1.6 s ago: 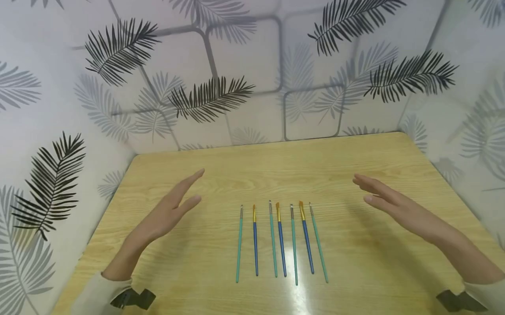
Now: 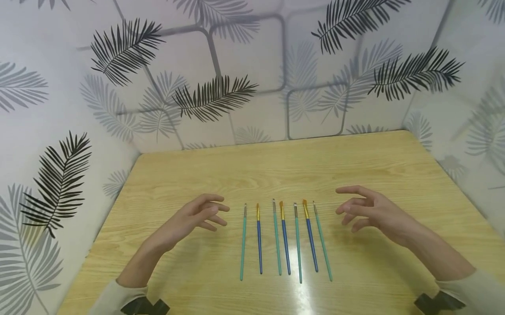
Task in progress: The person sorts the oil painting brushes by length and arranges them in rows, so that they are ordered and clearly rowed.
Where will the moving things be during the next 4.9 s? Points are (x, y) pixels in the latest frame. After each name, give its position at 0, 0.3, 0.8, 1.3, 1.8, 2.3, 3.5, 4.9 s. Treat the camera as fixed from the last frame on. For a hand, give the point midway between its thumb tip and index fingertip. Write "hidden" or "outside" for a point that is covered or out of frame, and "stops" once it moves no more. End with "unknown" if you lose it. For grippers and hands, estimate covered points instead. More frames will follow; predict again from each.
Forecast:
left hand: (224, 199) (230, 204) (236, 212) (243, 215) (249, 218) (254, 220) (258, 220) (263, 228)
right hand: (334, 196) (331, 202) (325, 210) (321, 214) (315, 219) (313, 221) (308, 218) (307, 224)

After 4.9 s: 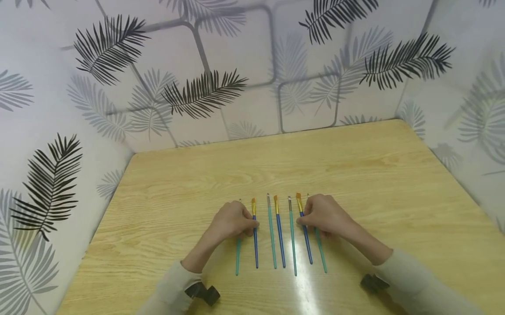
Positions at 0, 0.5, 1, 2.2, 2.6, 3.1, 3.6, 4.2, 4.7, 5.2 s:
blue paintbrush with gold ferrule: (256, 234) (256, 233) (256, 233) (254, 227) (255, 222) (256, 217) (256, 213) (255, 206) (255, 198) (257, 191)
blue paintbrush with gold ferrule: (305, 228) (304, 228) (304, 229) (303, 221) (299, 218) (297, 209) (293, 202) (289, 197) (289, 192) (287, 187)
left hand: (257, 223) (257, 225) (255, 223) (255, 212) (255, 206) (257, 202) (256, 199) (255, 193) (257, 187) (258, 181)
right hand: (300, 217) (300, 220) (302, 221) (299, 214) (296, 210) (293, 203) (290, 197) (287, 191) (287, 186) (286, 182)

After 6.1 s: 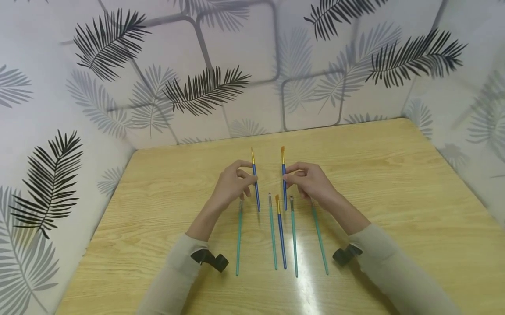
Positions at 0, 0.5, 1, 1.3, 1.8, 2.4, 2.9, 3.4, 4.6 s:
blue paintbrush with gold ferrule: (256, 179) (253, 174) (252, 170) (252, 167) (253, 166) (255, 167) (257, 169) stops
blue paintbrush with gold ferrule: (284, 178) (285, 168) (280, 165) (279, 164) (279, 164) (277, 166) (272, 168) (271, 168) (268, 170)
left hand: (257, 170) (253, 165) (253, 162) (253, 160) (254, 160) (256, 160) (258, 162) stops
right hand: (283, 174) (283, 165) (279, 162) (277, 161) (278, 160) (276, 162) (272, 164) (269, 165) (268, 167)

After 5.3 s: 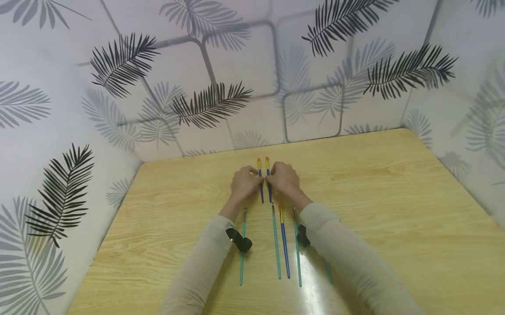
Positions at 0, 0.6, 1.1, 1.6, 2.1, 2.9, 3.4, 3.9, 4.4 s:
left hand: (261, 174) (259, 173) (260, 173) (261, 174) (260, 178) (260, 183) (264, 189) (266, 195) (267, 199)
right hand: (269, 175) (272, 174) (273, 171) (274, 173) (274, 176) (275, 182) (278, 186) (279, 190) (279, 194)

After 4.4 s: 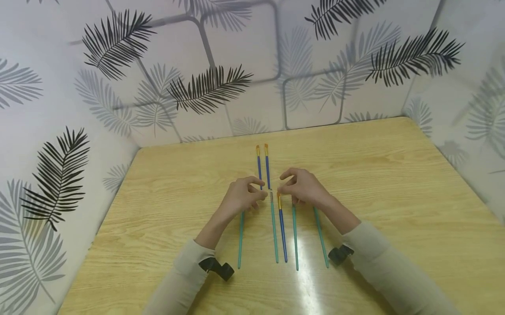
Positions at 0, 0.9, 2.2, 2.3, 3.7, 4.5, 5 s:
left hand: (266, 187) (270, 195) (272, 204) (272, 204) (270, 208) stops
right hand: (278, 183) (280, 190) (280, 207) (280, 207) (282, 215) (284, 216) (283, 210)

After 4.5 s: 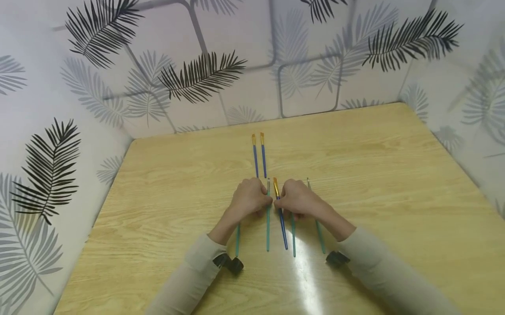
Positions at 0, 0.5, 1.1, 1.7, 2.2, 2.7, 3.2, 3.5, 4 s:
blue paintbrush with gold ferrule: (281, 214) (280, 210) (278, 202) (278, 198) (280, 194) (279, 188) (278, 186) (277, 180) (279, 173)
teal paintbrush with silver ferrule: (268, 215) (268, 214) (262, 213) (256, 213) (249, 215) (246, 217) stops
left hand: (265, 199) (264, 199) (262, 193) (255, 192) (248, 194) (246, 198) (245, 200) stops
right hand: (280, 206) (280, 200) (275, 188) (275, 186) (277, 182) (276, 176) (275, 173) (275, 169) (276, 163)

